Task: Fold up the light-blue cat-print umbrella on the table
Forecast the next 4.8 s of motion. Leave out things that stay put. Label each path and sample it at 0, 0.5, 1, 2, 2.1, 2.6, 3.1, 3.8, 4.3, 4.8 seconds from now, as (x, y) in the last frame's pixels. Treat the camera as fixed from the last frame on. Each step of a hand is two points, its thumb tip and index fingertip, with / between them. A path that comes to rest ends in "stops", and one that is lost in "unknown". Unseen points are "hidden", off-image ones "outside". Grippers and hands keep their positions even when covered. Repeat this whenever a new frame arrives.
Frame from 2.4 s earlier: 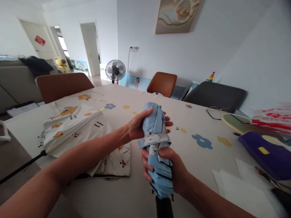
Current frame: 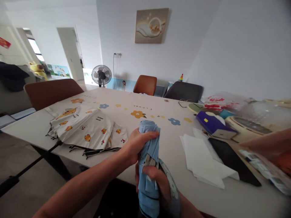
light-blue cat-print folding umbrella: (149, 167) (145, 191) (132, 195) (158, 139) (155, 137) (148, 131) (144, 126) (143, 125) (145, 124) (148, 122)
left hand: (158, 133)/(158, 132) (146, 147)/(159, 143) (139, 147)/(139, 144) (156, 115)/(163, 123) (155, 116)/(161, 124) (150, 114)/(150, 118) (145, 109)/(146, 113) unknown
right hand: (145, 166)/(138, 172) (151, 207)/(132, 197) (125, 212)/(122, 191) (156, 132)/(150, 137) (155, 131)/(149, 135) (142, 135)/(147, 132) (142, 128)/(143, 130) (142, 126)/(139, 131) (140, 129)/(142, 129) (145, 122)/(141, 128)

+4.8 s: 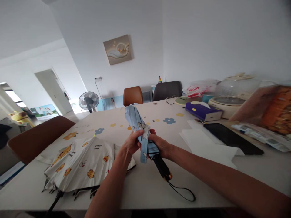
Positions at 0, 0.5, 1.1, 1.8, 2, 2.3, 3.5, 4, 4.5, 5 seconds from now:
light-blue cat-print folding umbrella: (143, 134) (144, 133) (148, 136) (157, 144) (160, 146) (165, 149) (170, 162) (175, 170) (178, 172) (178, 174)
left hand: (143, 130)/(149, 133) (146, 128)/(147, 127) (152, 133)/(152, 133) (163, 148)/(165, 143) (167, 158)/(167, 152) (174, 162)/(167, 149) (162, 162)/(164, 157) (166, 164)/(170, 161) (167, 165)/(171, 162) (168, 167)/(172, 163)
right hand: (141, 135)/(140, 142) (151, 128)/(146, 126) (151, 133)/(146, 131) (154, 135)/(164, 137) (153, 135)/(164, 134) (155, 140)/(165, 139) (177, 155)/(182, 159) (182, 160)/(190, 165) (181, 164)/(184, 161) (182, 165)/(185, 164)

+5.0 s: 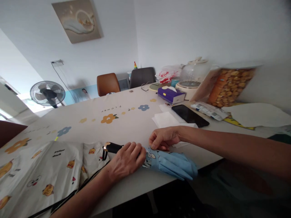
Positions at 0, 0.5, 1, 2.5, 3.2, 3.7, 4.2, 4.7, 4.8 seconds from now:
light-blue cat-print folding umbrella: (149, 159) (151, 159) (131, 125) (113, 114) (115, 115) (118, 115) (116, 113) stops
left hand: (140, 154)/(144, 150) (140, 154)/(150, 148) (128, 132)/(128, 118) (124, 126)/(123, 119) (119, 122)/(113, 119) (126, 129)/(114, 107) (122, 122)/(116, 118) (115, 123)/(111, 117) (118, 123)/(112, 116)
right hand: (152, 149)/(155, 148) (150, 147)/(157, 147) (147, 97)/(143, 105) (106, 124)/(109, 106) (101, 116)/(108, 99) (115, 105)/(115, 100) (112, 89)/(116, 84) (112, 83)/(118, 83) (114, 82)/(119, 84)

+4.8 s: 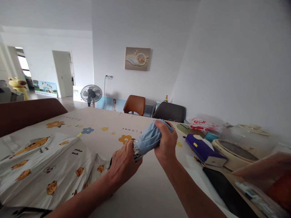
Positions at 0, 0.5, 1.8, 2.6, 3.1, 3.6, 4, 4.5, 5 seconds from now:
light-blue cat-print folding umbrella: (143, 145) (144, 152) (141, 148) (141, 151) (135, 143) (130, 134) (133, 137) (132, 136) (128, 132)
left hand: (138, 155)/(134, 144) (147, 164)/(145, 157) (145, 159)/(141, 151) (146, 164)/(142, 155) (141, 149)/(138, 146) (133, 142)/(125, 139) (134, 148)/(127, 138) (136, 148)/(134, 145) (131, 144)/(126, 139)
right hand: (157, 121)/(159, 122) (164, 116)/(155, 120) (158, 137)/(156, 135) (152, 139)/(153, 144) (150, 125)/(149, 128) (129, 137)/(136, 130) (132, 135)/(135, 132) (132, 134)/(136, 129) (132, 135)/(134, 138)

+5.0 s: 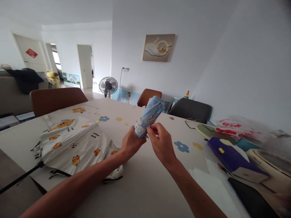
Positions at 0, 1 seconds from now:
light-blue cat-print folding umbrella: (144, 124) (132, 119)
left hand: (145, 137)/(141, 132) (138, 122)/(140, 122)
right hand: (148, 128)/(150, 131) (156, 126)/(155, 130)

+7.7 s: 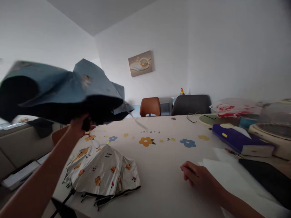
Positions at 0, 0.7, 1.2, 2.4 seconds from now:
light-blue cat-print folding umbrella: hidden (138, 115) (150, 123) (155, 139)
right hand: (182, 167)/(185, 177) (188, 160)/(186, 165) (192, 158)/(191, 159) (167, 147)/(161, 142)

